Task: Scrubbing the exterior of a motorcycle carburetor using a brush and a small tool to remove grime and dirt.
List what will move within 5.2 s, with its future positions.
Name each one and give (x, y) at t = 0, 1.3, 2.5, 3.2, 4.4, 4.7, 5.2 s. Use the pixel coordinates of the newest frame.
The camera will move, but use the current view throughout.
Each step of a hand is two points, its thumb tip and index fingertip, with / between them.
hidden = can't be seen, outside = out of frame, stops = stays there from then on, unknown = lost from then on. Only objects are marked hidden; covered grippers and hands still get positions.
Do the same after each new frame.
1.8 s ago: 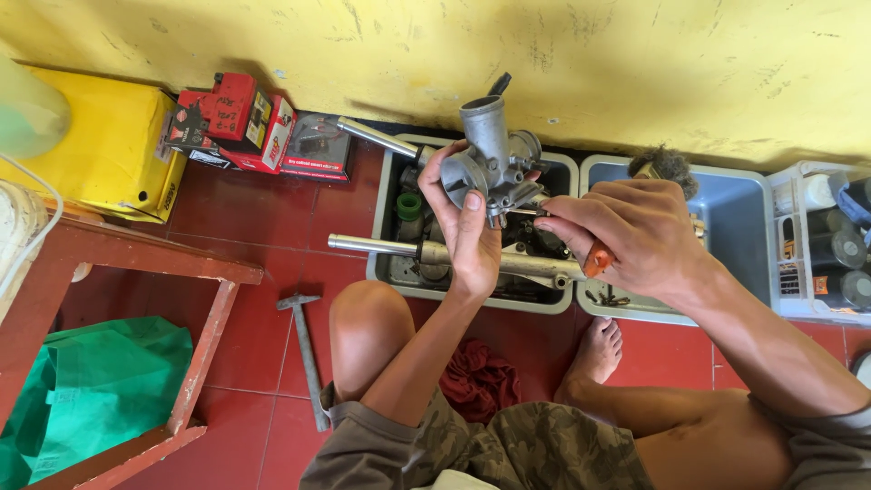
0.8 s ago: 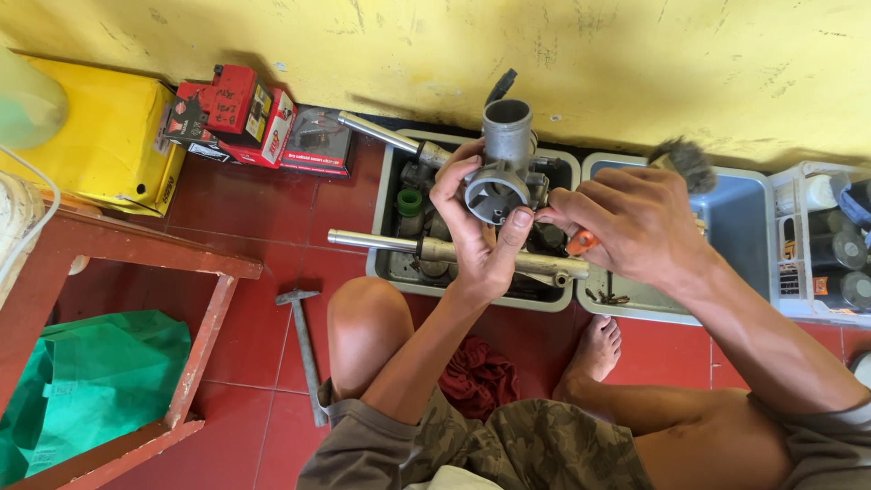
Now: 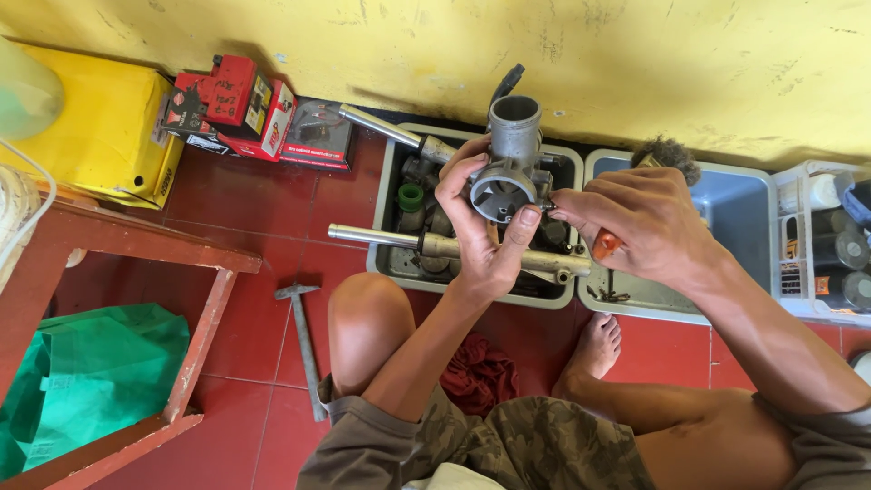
grey metal carburetor: (512, 166) (516, 153) (518, 166) (521, 166) (513, 166) (527, 179) (532, 183)
orange-handled paintbrush: (637, 199) (636, 193) (643, 197) (651, 192) (666, 200) (655, 215) (647, 223)
small thin metal tool: (547, 204) (549, 189) (559, 183) (559, 183) (587, 178) (569, 191) (554, 209)
left hand: (536, 210)/(483, 159) (541, 193)/(482, 139) (476, 166)/(533, 146) (503, 188)/(494, 157) (516, 196)/(485, 144) (521, 218)/(499, 157) (517, 226)/(502, 161)
right hand: (558, 220)/(559, 201) (568, 192)/(561, 193) (567, 193)/(575, 188) (576, 192)/(569, 186) (602, 182)/(605, 168) (587, 204)/(590, 189) (573, 221)/(574, 213)

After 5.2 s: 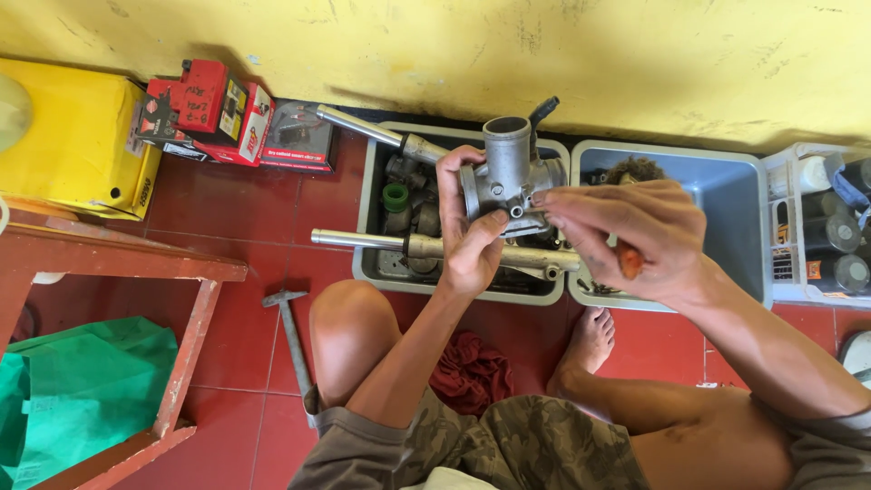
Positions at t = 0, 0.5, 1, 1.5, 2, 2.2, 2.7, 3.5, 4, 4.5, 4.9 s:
grey metal carburetor: (513, 180) (499, 174) (493, 182) (494, 184) (499, 185) (503, 186) (504, 187) (506, 207) (513, 234) (536, 222) (541, 210)
orange-handled paintbrush: (631, 218) (624, 201) (623, 198) (599, 203) (610, 201) (613, 194) (609, 200) (601, 210) (609, 228) (624, 211) (627, 196)
small thin metal tool: (536, 206) (532, 193) (533, 195) (542, 185) (546, 191) (545, 194) (545, 195) (553, 201) (559, 206) hidden hidden
left hand: (500, 225)/(481, 158) (520, 215)/(468, 166) (530, 215)/(467, 187) (533, 216)/(472, 205) (537, 219)/(479, 208) (540, 222)/(482, 208) (539, 223)/(484, 208) (540, 225)/(476, 220) (502, 240)/(482, 271) (555, 247)/(486, 239) (554, 228)/(498, 200)
right hand: (556, 218)/(557, 210) (549, 196)/(545, 189) (551, 193)/(545, 189) (557, 174)/(545, 173) (557, 193)/(553, 170) (562, 186)/(551, 190) (559, 188)/(550, 195) (553, 207)/(560, 222) (555, 228)/(560, 240) (581, 208)/(570, 201) (585, 215)/(570, 204)

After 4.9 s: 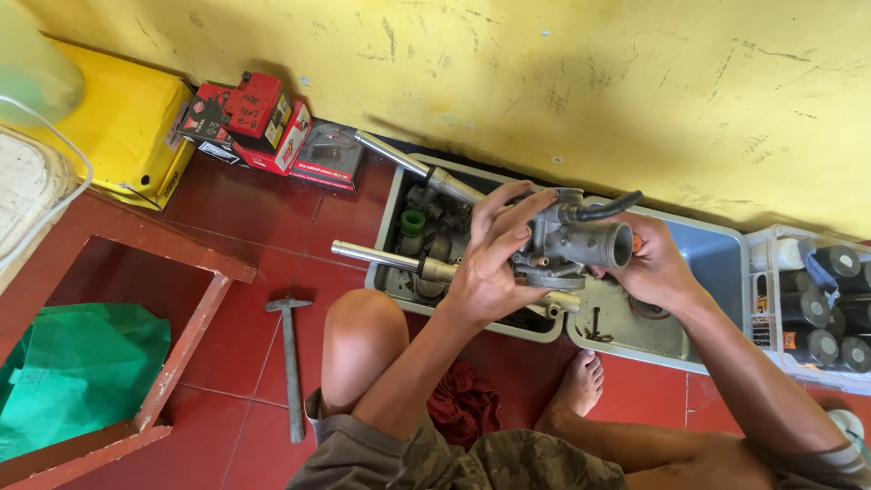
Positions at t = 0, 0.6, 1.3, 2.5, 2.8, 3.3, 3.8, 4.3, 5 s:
grey metal carburetor: (569, 242) (579, 253) (553, 220) (633, 249) (624, 252) (629, 252) (635, 253) (620, 264) (600, 191)
orange-handled paintbrush: (637, 245) (655, 244) (681, 243) (623, 321) (626, 319) (613, 325) (638, 309) (705, 300) (743, 171)
left hand: (575, 262)/(536, 227) (583, 273)/(560, 241) (557, 230)/(553, 212) (631, 244)/(623, 235) (623, 251)/(615, 242) (627, 248)/(619, 242) (630, 244)/(624, 243) (614, 254)/(612, 245) (621, 231)/(590, 167)
right hand: (596, 258)/(584, 246) (593, 271)/(569, 252) (654, 251)/(660, 252) (602, 317)/(600, 307) (600, 313)/(599, 310) (585, 321)/(584, 325) (612, 302)/(612, 289) (739, 292)/(696, 284) (742, 148)/(708, 163)

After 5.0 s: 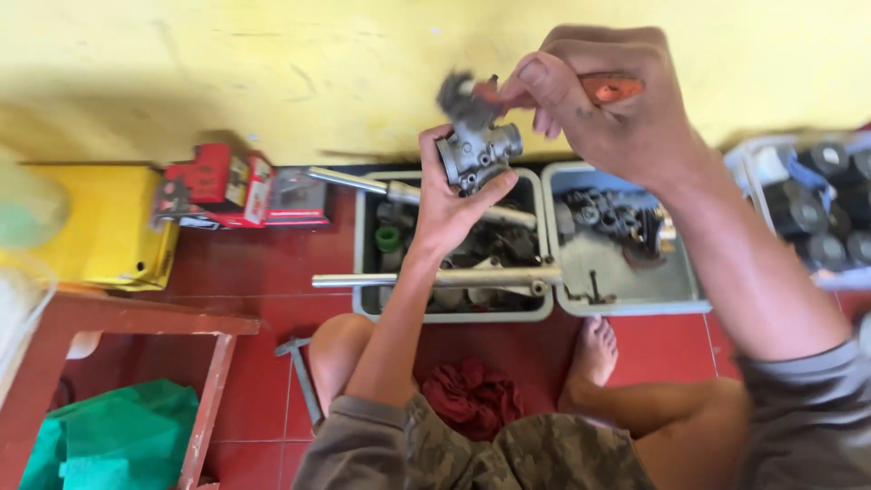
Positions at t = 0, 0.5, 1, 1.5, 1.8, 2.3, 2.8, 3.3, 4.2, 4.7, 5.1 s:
grey metal carburetor: (476, 150) (398, 161) (424, 162) (406, 160) (418, 158) (416, 157) (406, 160) (419, 175) (414, 200) (402, 223) (406, 203)
orange-handled paintbrush: (538, 93) (483, 139) (516, 189) (552, 177) (545, 195) (588, 149) (524, 180) (561, 169) (623, 140) (589, 188) (495, 249)
left hand: (509, 181)/(461, 130) (439, 194)/(363, 132) (470, 190)/(391, 136) (449, 198)/(376, 129) (455, 204)/(391, 133) (367, 183)/(404, 151) (358, 172)/(395, 155) (377, 189)/(428, 166) (359, 215)/(430, 175) (364, 204)/(436, 156) (361, 202)/(415, 155)
right hand: (520, 72)/(511, 94) (474, 175)/(475, 154) (504, 189)/(488, 185) (505, 172)/(524, 156) (502, 202)/(488, 176) (558, 118)/(536, 97) (496, 171)/(489, 144) (548, 174)/(537, 144) (613, 138)/(601, 104) (570, 203)/(559, 169) (489, 249)/(463, 238)

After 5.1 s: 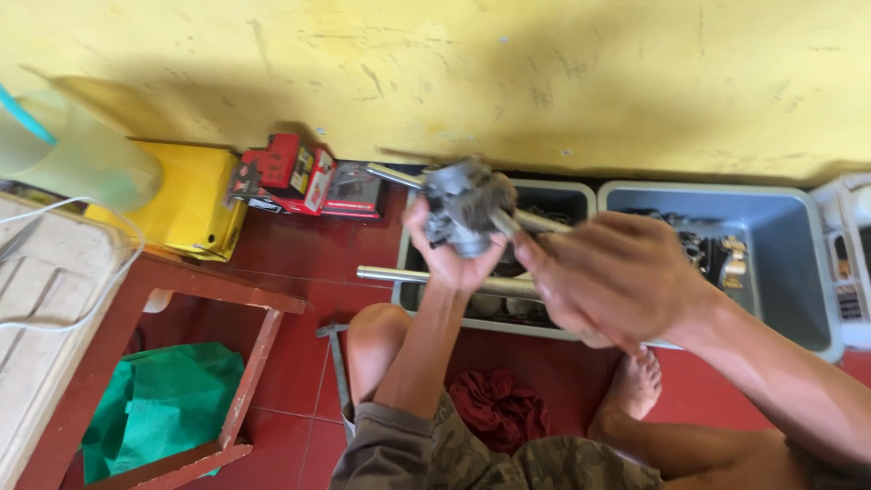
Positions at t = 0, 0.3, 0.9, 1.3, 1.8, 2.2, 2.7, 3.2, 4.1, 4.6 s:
grey metal carburetor: (463, 207) (445, 201) (508, 203) (588, 222) (638, 247) (646, 253) (665, 246) (673, 221) (673, 240) (673, 240)
orange-handled paintbrush: (551, 265) (592, 213) (688, 206) (702, 233) (725, 272) (738, 266) (732, 263) (723, 244) (559, 191) (459, 240)
left hand: (418, 200)/(479, 160) (429, 201)/(457, 156) (502, 174)/(544, 156) (613, 209)/(635, 202) (671, 221)/(657, 210) (672, 238)/(659, 233) (700, 236)/(689, 240) (696, 243)/(685, 238) (531, 197)/(526, 193) (433, 260)/(429, 250)
right hand: (544, 265)/(519, 249) (570, 223)/(569, 190) (683, 145)/(665, 208) (673, 224)/(697, 236) (706, 233)/(699, 240) (719, 227)/(726, 212) (721, 225)/(713, 225) (711, 204)/(719, 204) (547, 198)/(538, 191) (458, 245)/(472, 251)

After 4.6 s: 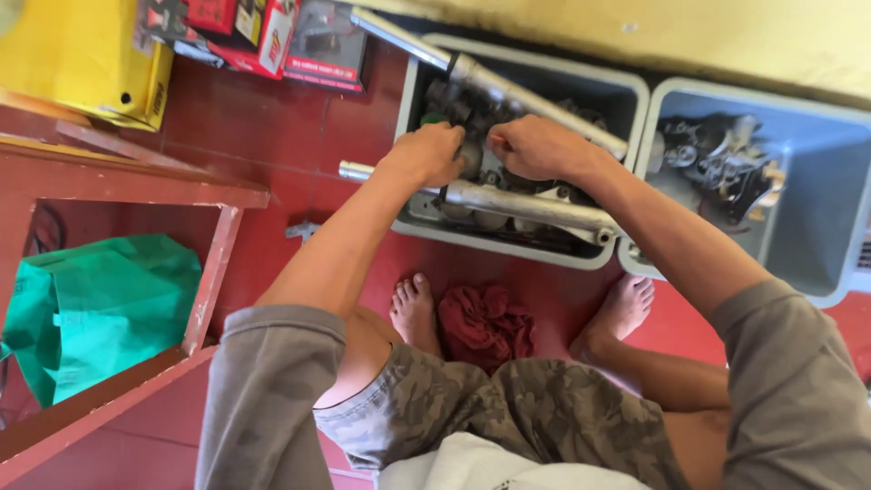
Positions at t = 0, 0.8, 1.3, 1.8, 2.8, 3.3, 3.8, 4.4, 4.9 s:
orange-handled paintbrush: (498, 142) hidden hidden hidden outside (859, 117) (801, 134) outside (865, 119)
grey metal piston: (468, 158) (454, 163) (450, 156) (443, 157) (605, 52) (601, 40) (576, 13) (595, 38) (615, 63)
left hand: (459, 162)/(453, 146) (451, 181)/(439, 191) (450, 181)/(435, 188) (438, 166)/(418, 167) (667, 126)/(623, 55) (619, 110)/outside (614, 64)/outside (650, 99)/outside (649, 105)/outside
right hand: (496, 148)/(512, 157) (454, 192)/(455, 192) (440, 178)/(449, 187) (439, 176)/(453, 170) outside/(864, 87) (772, 87)/(809, 33) (690, 132)/(710, 80) (778, 84)/(794, 115) (760, 103)/(763, 73)

